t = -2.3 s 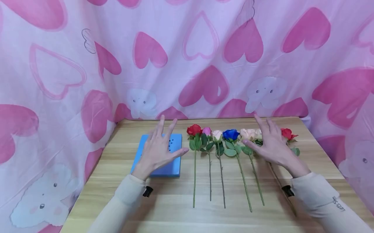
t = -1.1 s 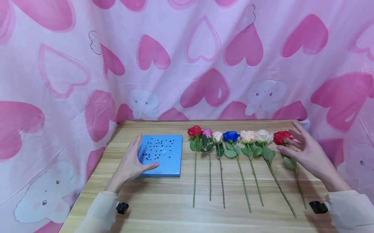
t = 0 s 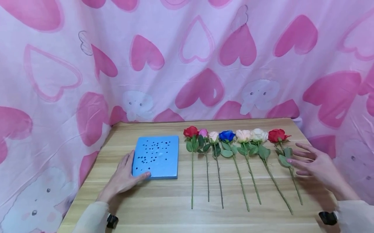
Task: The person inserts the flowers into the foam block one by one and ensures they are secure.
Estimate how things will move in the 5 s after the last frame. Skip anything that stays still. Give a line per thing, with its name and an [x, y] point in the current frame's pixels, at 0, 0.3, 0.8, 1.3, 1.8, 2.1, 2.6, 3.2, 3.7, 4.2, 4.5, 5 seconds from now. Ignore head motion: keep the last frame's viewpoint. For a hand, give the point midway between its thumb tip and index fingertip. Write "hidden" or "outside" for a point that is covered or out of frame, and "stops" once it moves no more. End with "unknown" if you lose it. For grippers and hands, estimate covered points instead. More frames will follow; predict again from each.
red rose with open bloom: [287, 159] [287, 159] [287, 159] [288, 160] [290, 157] [295, 151] [295, 137] [279, 123] [249, 113] [223, 110] [215, 109] [197, 108]
right hand: [295, 151] [295, 156] [291, 163] [290, 166] [292, 165] [296, 162] [295, 145] [279, 130] [249, 121] [223, 119] [215, 118] [198, 118]

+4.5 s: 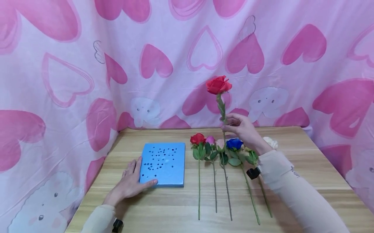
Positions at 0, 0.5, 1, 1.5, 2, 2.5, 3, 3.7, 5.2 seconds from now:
red rose with open bloom: [223, 114] [205, 114] [190, 113] [180, 112] [166, 113] [157, 114] [152, 116] [149, 117] [149, 118]
right hand: [223, 124] [205, 124] [190, 124] [179, 123] [166, 124] [157, 124] [152, 125] [149, 126] [149, 129]

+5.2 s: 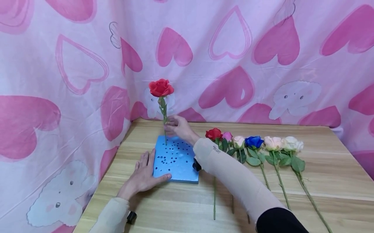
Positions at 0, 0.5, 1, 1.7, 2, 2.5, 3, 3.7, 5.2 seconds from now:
right hand: [164, 123] [168, 120] [181, 115] [211, 108] [225, 107] [247, 107] [272, 110] [299, 118] [314, 166]

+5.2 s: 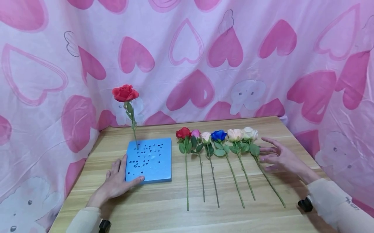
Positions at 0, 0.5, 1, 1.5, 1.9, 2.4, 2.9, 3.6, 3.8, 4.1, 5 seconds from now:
white rose: [257, 159] [257, 159] [256, 159] [256, 159] [255, 158] [257, 152] [256, 142] [251, 126] [246, 122] [241, 115] [217, 107]
right hand: [265, 148] [260, 154] [259, 157] [259, 156] [258, 156] [259, 151] [259, 142] [253, 128] [249, 124] [242, 118] [216, 112]

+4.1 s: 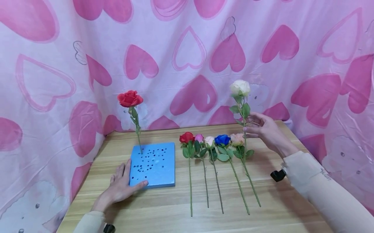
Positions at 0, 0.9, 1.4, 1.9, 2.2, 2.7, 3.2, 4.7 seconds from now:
white rose: [244, 119] [220, 111] [214, 111] [202, 111] [197, 110] [184, 110] [174, 111] [158, 113]
right hand: [245, 122] [219, 116] [214, 116] [202, 116] [196, 116] [184, 115] [174, 117] [158, 119]

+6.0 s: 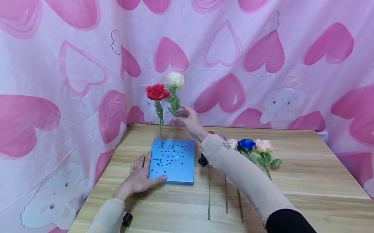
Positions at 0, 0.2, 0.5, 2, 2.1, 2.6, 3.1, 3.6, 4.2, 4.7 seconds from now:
right hand: [174, 113] [173, 113] [173, 113] [171, 118] [172, 119] [170, 122] [171, 122] [173, 121] [188, 118] [214, 116]

